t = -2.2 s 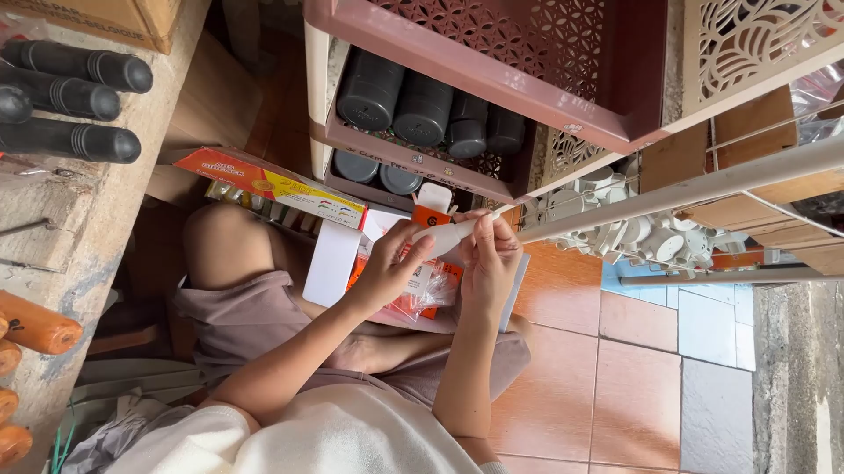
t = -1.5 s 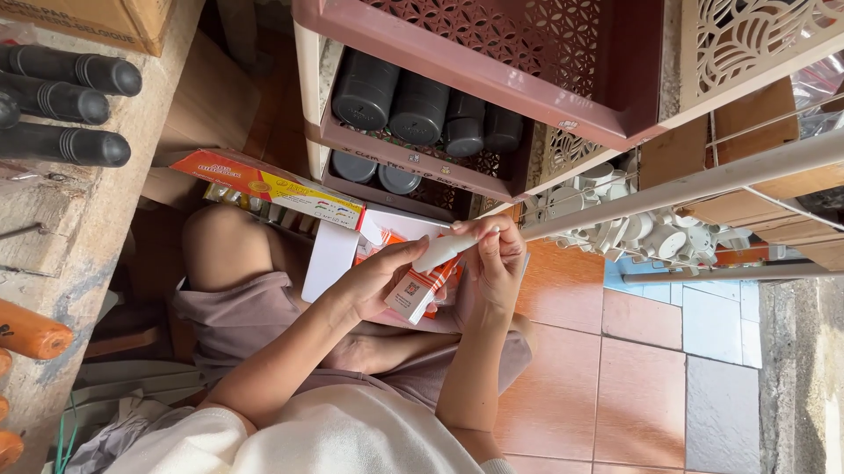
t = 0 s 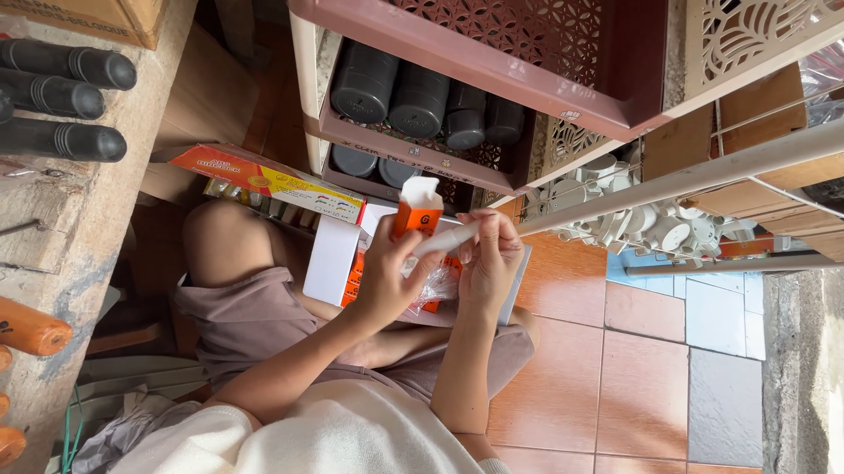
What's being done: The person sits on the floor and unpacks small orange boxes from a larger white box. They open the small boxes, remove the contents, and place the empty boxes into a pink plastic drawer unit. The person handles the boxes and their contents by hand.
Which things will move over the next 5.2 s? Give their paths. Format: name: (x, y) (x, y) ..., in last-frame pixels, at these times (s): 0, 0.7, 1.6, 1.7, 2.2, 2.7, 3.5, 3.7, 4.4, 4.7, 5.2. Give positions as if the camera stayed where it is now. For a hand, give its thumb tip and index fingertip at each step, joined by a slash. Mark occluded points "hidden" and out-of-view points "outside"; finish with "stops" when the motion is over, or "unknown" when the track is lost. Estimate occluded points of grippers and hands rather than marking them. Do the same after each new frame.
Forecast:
small orange and white carton: (417, 219) (427, 225) (424, 206) (422, 203) (416, 227) (419, 231) (431, 236) (428, 235) (427, 237) (427, 238) (423, 227)
white glue bottle: (448, 238) (458, 230) (441, 213) (440, 219) (460, 205) hidden hidden hidden hidden hidden hidden
left hand: (442, 249)/(432, 248) (429, 243)/(441, 249) (428, 241)/(442, 224) (431, 251)/(435, 225) (408, 244)/(406, 209) (410, 253)/(403, 222) (414, 244)/(404, 231) (413, 240)/(403, 234) (403, 244)/(421, 234) (406, 245)/(425, 235) (402, 228)/(418, 207)
right hand: (498, 215)/(479, 216) (478, 211)/(472, 213) (437, 230)/(442, 221) (436, 230)/(441, 217) (452, 215)/(467, 202) (435, 221)/(450, 196) (461, 238)/(461, 219) (456, 240)/(452, 230) (451, 247)/(441, 234) (450, 247)/(441, 232) (455, 246)/(446, 223)

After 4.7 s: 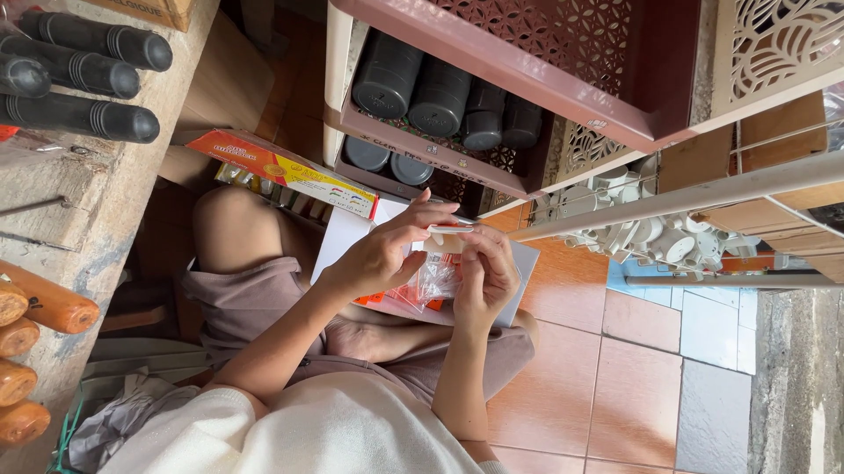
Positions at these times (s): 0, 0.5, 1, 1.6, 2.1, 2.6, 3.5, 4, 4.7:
small orange and white carton: (446, 240) (441, 229) (425, 219) (424, 222) (430, 228) (432, 234) (428, 232) (418, 237) (430, 246)
left hand: (424, 246)/(445, 237) (418, 229)/(436, 209) (427, 231)/(425, 216) (425, 233)/(424, 215) (427, 237)/(430, 220) (433, 242)/(436, 224) (417, 245)/(417, 231) (416, 249)/(417, 231) (420, 258)/(422, 241)
right hand: (468, 250)/(460, 235) (474, 249)/(465, 226) (419, 273)/(422, 257) (462, 242)/(459, 233) (455, 240)/(454, 239) (444, 237)/(443, 234) (454, 248)/(466, 219) (458, 248)/(475, 222) (456, 243)/(460, 242)

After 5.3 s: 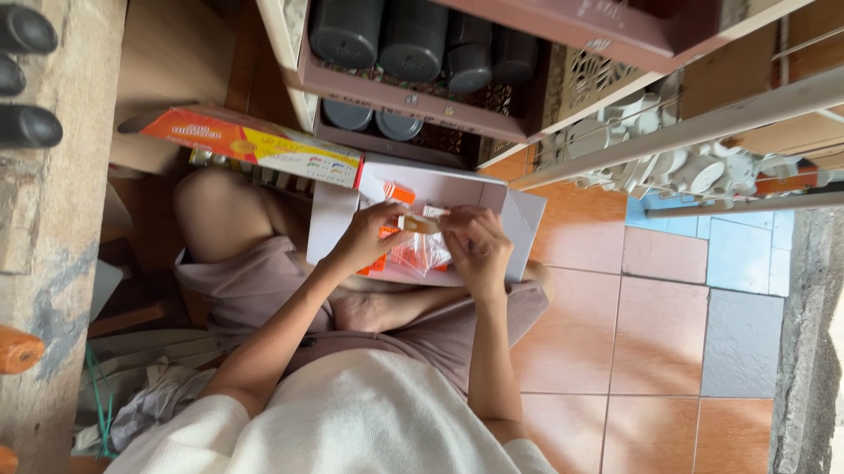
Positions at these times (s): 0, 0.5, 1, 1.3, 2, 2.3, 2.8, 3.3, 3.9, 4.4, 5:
small orange and white carton: (418, 224) (415, 229) (416, 225) (410, 228) (408, 226) (384, 207) (367, 200) (373, 202) (378, 203) stops
small orange and white carton: (444, 216) (444, 216) (444, 216) (444, 216) (444, 216) (444, 216) (444, 216) (444, 216) (445, 213) (458, 187) (452, 197)
left hand: (412, 236)/(412, 216) (403, 238)/(418, 218) (411, 225)/(420, 218) (411, 217)/(418, 220) (404, 214)/(406, 215) (370, 191)/(383, 201) (352, 170)/(363, 175) (362, 171)/(371, 177) (370, 174)/(379, 181) stops
right hand: (442, 223)/(441, 226) (438, 229)/(442, 239) (436, 226)/(440, 239) (431, 230)/(434, 247) (410, 237)/(415, 226) (469, 218)/(474, 204) (414, 256)/(417, 237) (430, 240)/(447, 209) (446, 224)/(460, 219) (450, 203)/(453, 182) (417, 255)/(434, 220)

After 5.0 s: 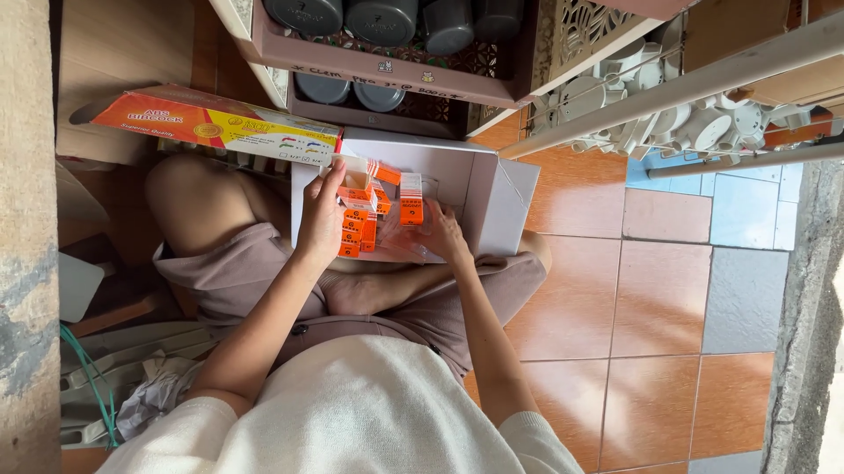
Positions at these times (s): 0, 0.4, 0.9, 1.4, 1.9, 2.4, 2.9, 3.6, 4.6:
small orange and white carton: (356, 190) (355, 192) (358, 194) (362, 197) (361, 197) (367, 200) (366, 203) (366, 199) (391, 206)
clear plastic bag: (404, 237) (423, 203) (430, 182) (434, 184) (436, 186) (439, 193) (439, 195) (431, 190) (431, 190)
small orange and white carton: hidden (412, 216) (396, 200) (375, 246) stops
left hand: (343, 155)/(355, 162) (342, 157)/(356, 164) (346, 159)/(359, 164) (348, 166)/(358, 174) (353, 165)/(361, 176) (359, 169)/(367, 182) (361, 169)/(364, 184) (362, 164)/(364, 181) (383, 188)/(384, 206)
right hand: (406, 237)/(422, 199) (428, 205)/(445, 193) (471, 164)/(449, 173) (460, 203)/(452, 196) (446, 216)/(446, 218) (443, 213)/(445, 208) (431, 195)/(432, 183) (448, 222)/(446, 208) (468, 228)/(472, 222)

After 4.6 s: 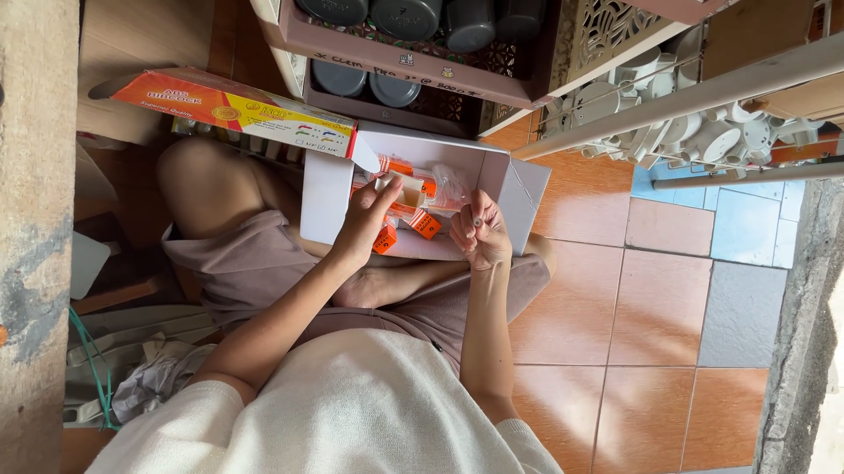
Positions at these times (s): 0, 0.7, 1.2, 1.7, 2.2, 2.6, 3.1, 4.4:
small orange and white carton: (406, 199) (403, 196) (403, 206) (412, 211) (413, 216) (411, 219) (413, 221) (417, 225)
left hand: (399, 180)/(398, 199) (416, 208)/(413, 185) (422, 216)/(419, 186) (421, 215)/(417, 189) (417, 220)/(418, 200) (422, 227)/(420, 202) (417, 226)/(418, 205) (419, 232)/(420, 209)
right hand: (480, 225)/(484, 220) (438, 209)/(437, 200) (453, 220)/(458, 212) (418, 218)/(417, 214) (423, 222)/(419, 220) (425, 230)/(421, 229) (426, 236)/(425, 236) (420, 240)/(428, 234)

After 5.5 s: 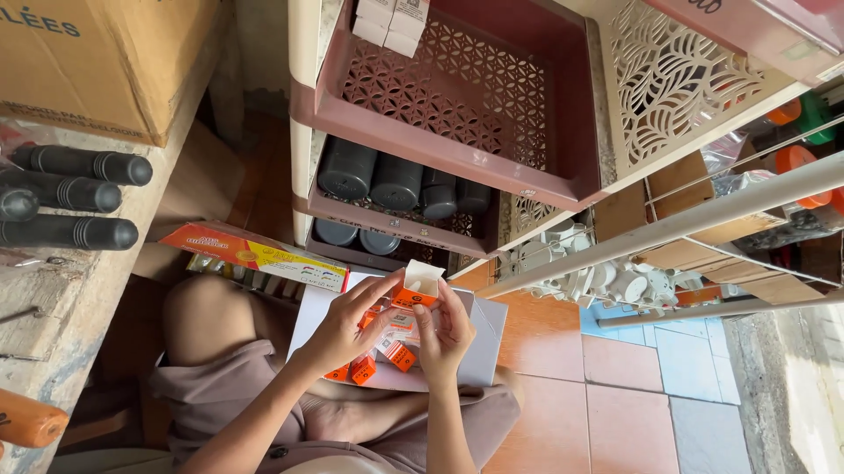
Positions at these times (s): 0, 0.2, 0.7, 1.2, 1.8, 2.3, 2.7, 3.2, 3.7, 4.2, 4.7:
small orange and white carton: (413, 300) (409, 302) (398, 308) (398, 315) (398, 328) (404, 326) (403, 328) (411, 295) (409, 295) (417, 295) (422, 286)
left hand: (394, 313)/(405, 271) (390, 312)/(407, 271) (385, 319)/(403, 276) (384, 323)/(397, 279) (388, 330)/(411, 286) (396, 328)/(411, 282) (395, 328)/(410, 291) (391, 312)/(407, 278) (422, 309)/(402, 264) (381, 285)/(380, 262) (383, 287)/(383, 263)
right hand: (413, 303)/(438, 278) (411, 304)/(432, 277) (411, 301)/(423, 279) (423, 284)/(420, 287) (422, 298)/(419, 300) (408, 315)/(418, 292) (408, 313)/(415, 299) (399, 310)/(412, 288) (392, 297)/(416, 294) (417, 308)/(444, 283) (434, 303)/(461, 284)

